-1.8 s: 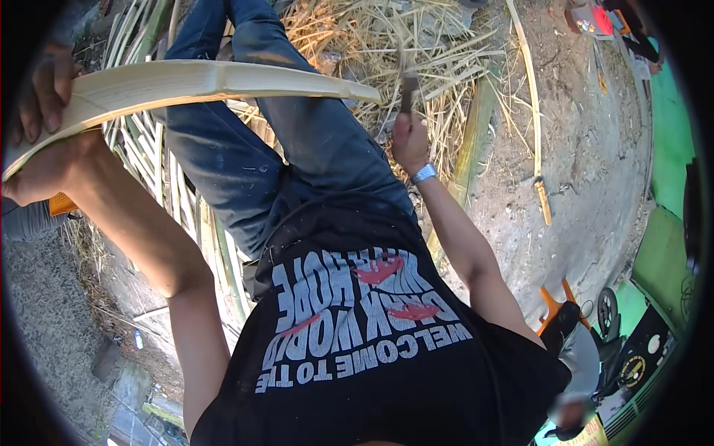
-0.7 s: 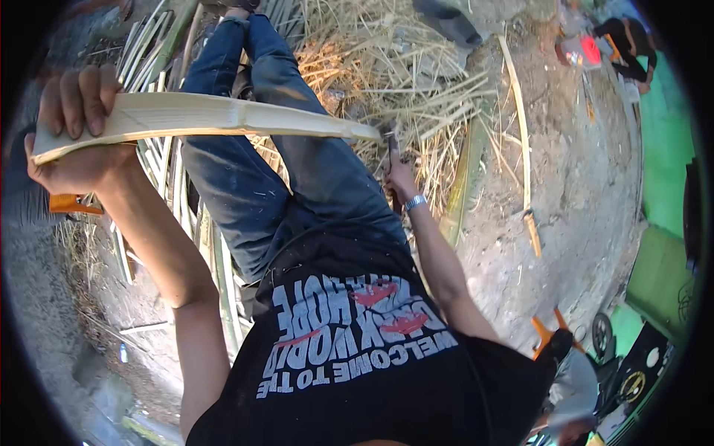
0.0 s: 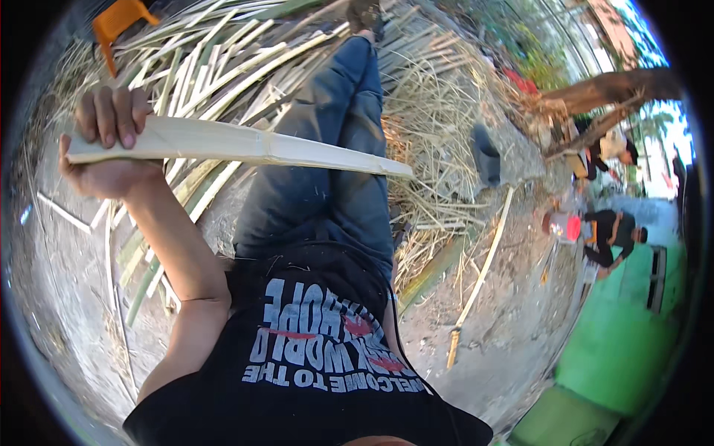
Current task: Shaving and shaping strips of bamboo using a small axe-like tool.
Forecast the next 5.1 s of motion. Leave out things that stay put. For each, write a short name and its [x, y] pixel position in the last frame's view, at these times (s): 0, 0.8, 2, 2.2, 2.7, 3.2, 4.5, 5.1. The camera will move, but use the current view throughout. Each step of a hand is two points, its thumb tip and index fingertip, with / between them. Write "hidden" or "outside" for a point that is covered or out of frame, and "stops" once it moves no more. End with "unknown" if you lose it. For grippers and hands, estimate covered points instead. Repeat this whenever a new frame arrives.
wide pale bamboo strip: [259, 147] [314, 153] outside [440, 26] [441, 104] [519, 190] [512, 202] [523, 226]
small axe with dark handle: [401, 219] [415, 205] [388, 224] [403, 235] [424, 246] [479, 243] [463, 255] [454, 271]
left hand: [63, 138]/[92, 135] [202, 98]/[188, 88] unknown
right hand: [391, 243]/[383, 256] [403, 198]/[402, 206] [379, 239]/[377, 243] [391, 240]/[385, 243] [417, 250]/[409, 258] [474, 254]/[447, 260] [470, 262]/[441, 264] [454, 281]/[428, 285]

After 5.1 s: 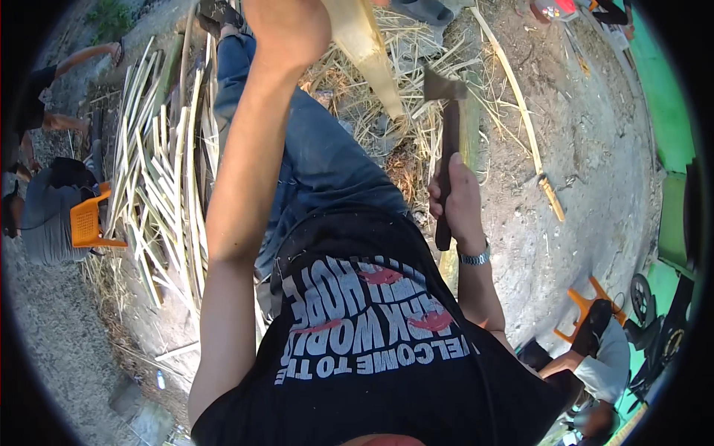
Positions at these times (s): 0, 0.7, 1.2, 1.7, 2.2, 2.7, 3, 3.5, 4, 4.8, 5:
wide pale bamboo strip: [366, 50] [294, 29] [274, 52] [238, 107] [261, 126] [240, 130] [233, 132] [235, 136] [239, 141] [163, 208] [149, 214]
small axe with dark handle: [450, 139] [444, 73] [422, 66] [437, 139] hidden hidden hidden hidden [421, 148] [414, 147] [414, 148]
left hand: outside [175, 8]/outside [130, 88]/[301, 21] [129, 142]/[205, 78] [124, 188]/[166, 126] [122, 189]/[169, 127] [123, 186]/[170, 125] [124, 191]/[175, 133] [129, 197]/[167, 136] [129, 361]/[120, 326] [163, 377]/[149, 354]
right hand: [457, 151]/[438, 175] [391, 92]/[405, 84] [383, 88]/[396, 87] [436, 150]/[444, 149] [397, 121]/[399, 105] [337, 122]/[318, 104] [329, 114]/[315, 103] [361, 100]/[357, 97] [441, 161]/[450, 144] [423, 165]/[432, 155] [421, 165]/[430, 156]

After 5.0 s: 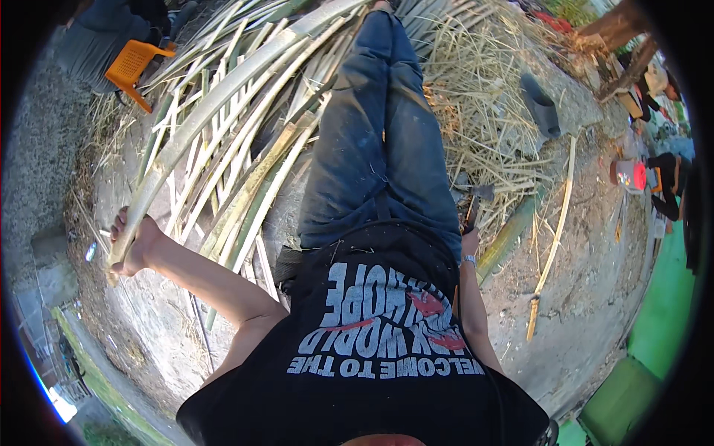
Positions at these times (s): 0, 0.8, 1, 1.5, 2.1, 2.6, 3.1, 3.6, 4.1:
long narrow bamboo strip: [563, 214] [563, 214] [563, 214] [563, 214] [563, 214] [563, 214] [560, 210] [589, 236] [630, 289]
left hand: [115, 269]/[116, 238] [235, 170]/[232, 172] [246, 166]/[243, 165] [228, 197]/[222, 193] [209, 192]/[203, 183] [211, 190]/[203, 182] [220, 178]/[210, 168] [248, 111]/[242, 100] [524, 151]/[534, 120]
right hand: [460, 228]/[471, 225] [490, 239]/[499, 243] [508, 263]/[518, 270] [536, 269]/[537, 275] [514, 268]/[528, 279] [518, 278]/[526, 278] [509, 270]/[516, 271] [524, 293]/[537, 294] [657, 306]/[672, 321]

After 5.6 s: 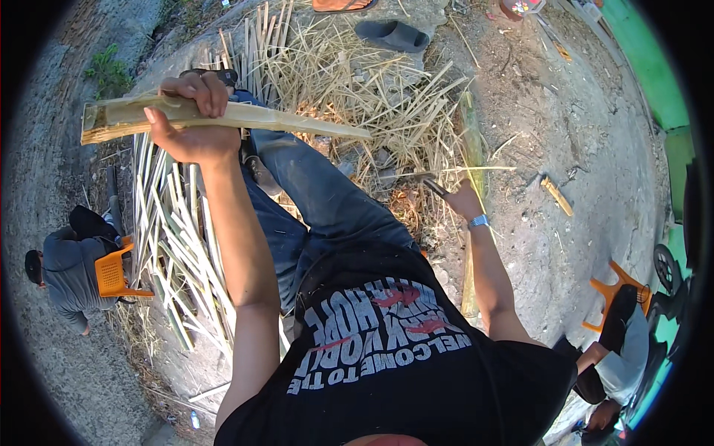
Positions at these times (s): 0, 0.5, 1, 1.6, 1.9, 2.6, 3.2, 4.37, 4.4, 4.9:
small axe with dark handle: [441, 192] [432, 151] [386, 152] [404, 111] [371, 150] [389, 99] [362, 118] [378, 157] [374, 151] [374, 139]
long narrow bamboo strip: [248, 116] [314, 96] [297, 95] [281, 96] [261, 91] [261, 103] [253, 107] [263, 129] [256, 134] [248, 131]
left hand: [142, 120]/[189, 86] [169, 51]/[219, 52] [163, 61]/[207, 64] [163, 60]/[204, 77] [183, 59]/[223, 70] [194, 46]/[218, 74] [191, 60]/[211, 87] [197, 92]/[213, 117] [191, 99]/[208, 123] [181, 101]/[202, 125]
right hand: [445, 193]/[461, 176] [426, 169]/[426, 173] [379, 140]/[381, 163] [403, 101]/[391, 131] [373, 139]/[379, 161] [389, 110]/[378, 142] [368, 141]/[362, 142] [375, 149]/[378, 173] [375, 143]/[377, 168] [371, 129]/[376, 153]

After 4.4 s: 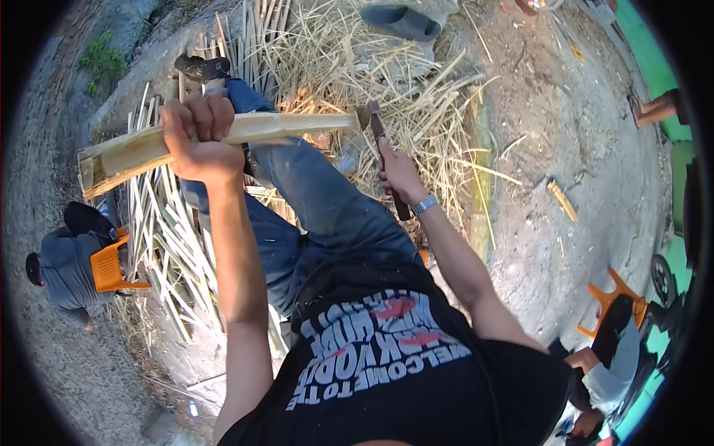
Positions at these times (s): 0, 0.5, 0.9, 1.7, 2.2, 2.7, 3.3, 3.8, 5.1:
small axe with dark handle: [382, 145] [382, 133] [380, 135] [396, 145] [390, 130] [391, 137] [382, 154] [393, 114] [407, 45]
long narrow bamboo strip: [251, 126] [237, 134] [239, 135] [243, 141] [233, 147] [182, 188] [170, 199] [220, 119] outside
left hand: [163, 108]/[188, 132] [153, 111]/[182, 133] [155, 113]/[184, 137] [154, 127]/[184, 148] [142, 143]/[175, 161] [85, 210]/[120, 216] [59, 248]/[89, 258] [112, 216]/[138, 191] unknown
right hand: [384, 138]/[384, 165] [380, 123]/[384, 148] [377, 131]/[382, 158] [381, 126]/[389, 143] [390, 115]/[393, 136] [388, 129]/[390, 153] [372, 144]/[379, 164] [373, 93]/[368, 97] [379, 67]/[389, 67]

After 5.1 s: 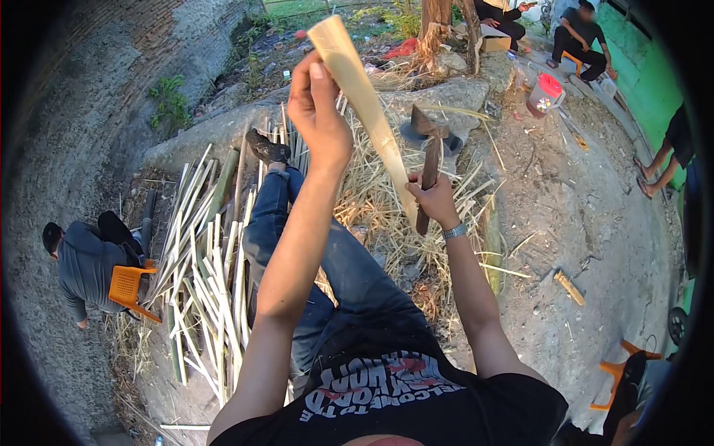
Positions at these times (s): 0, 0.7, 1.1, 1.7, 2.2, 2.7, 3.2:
small axe with dark handle: [430, 165] [464, 160] [446, 192] [453, 198] [425, 229] [434, 230] [433, 234]
long narrow bamboo strip: [374, 120] [365, 151] [383, 162] [394, 170] [398, 165] [397, 161] [393, 169]
left hand: [317, 62]/[335, 46] [296, 83]/[352, 79] [332, 74]/[383, 83] [338, 76]/[388, 82] [334, 77]/[391, 89] [329, 77]/[386, 89] [317, 86]/[371, 83]
right hand: [409, 182]/[416, 182] [478, 157]/[450, 190] [454, 187]/[438, 227] [465, 204]/[441, 238] [435, 213]/[425, 246] [441, 207]/[435, 243] [442, 217]/[432, 254]

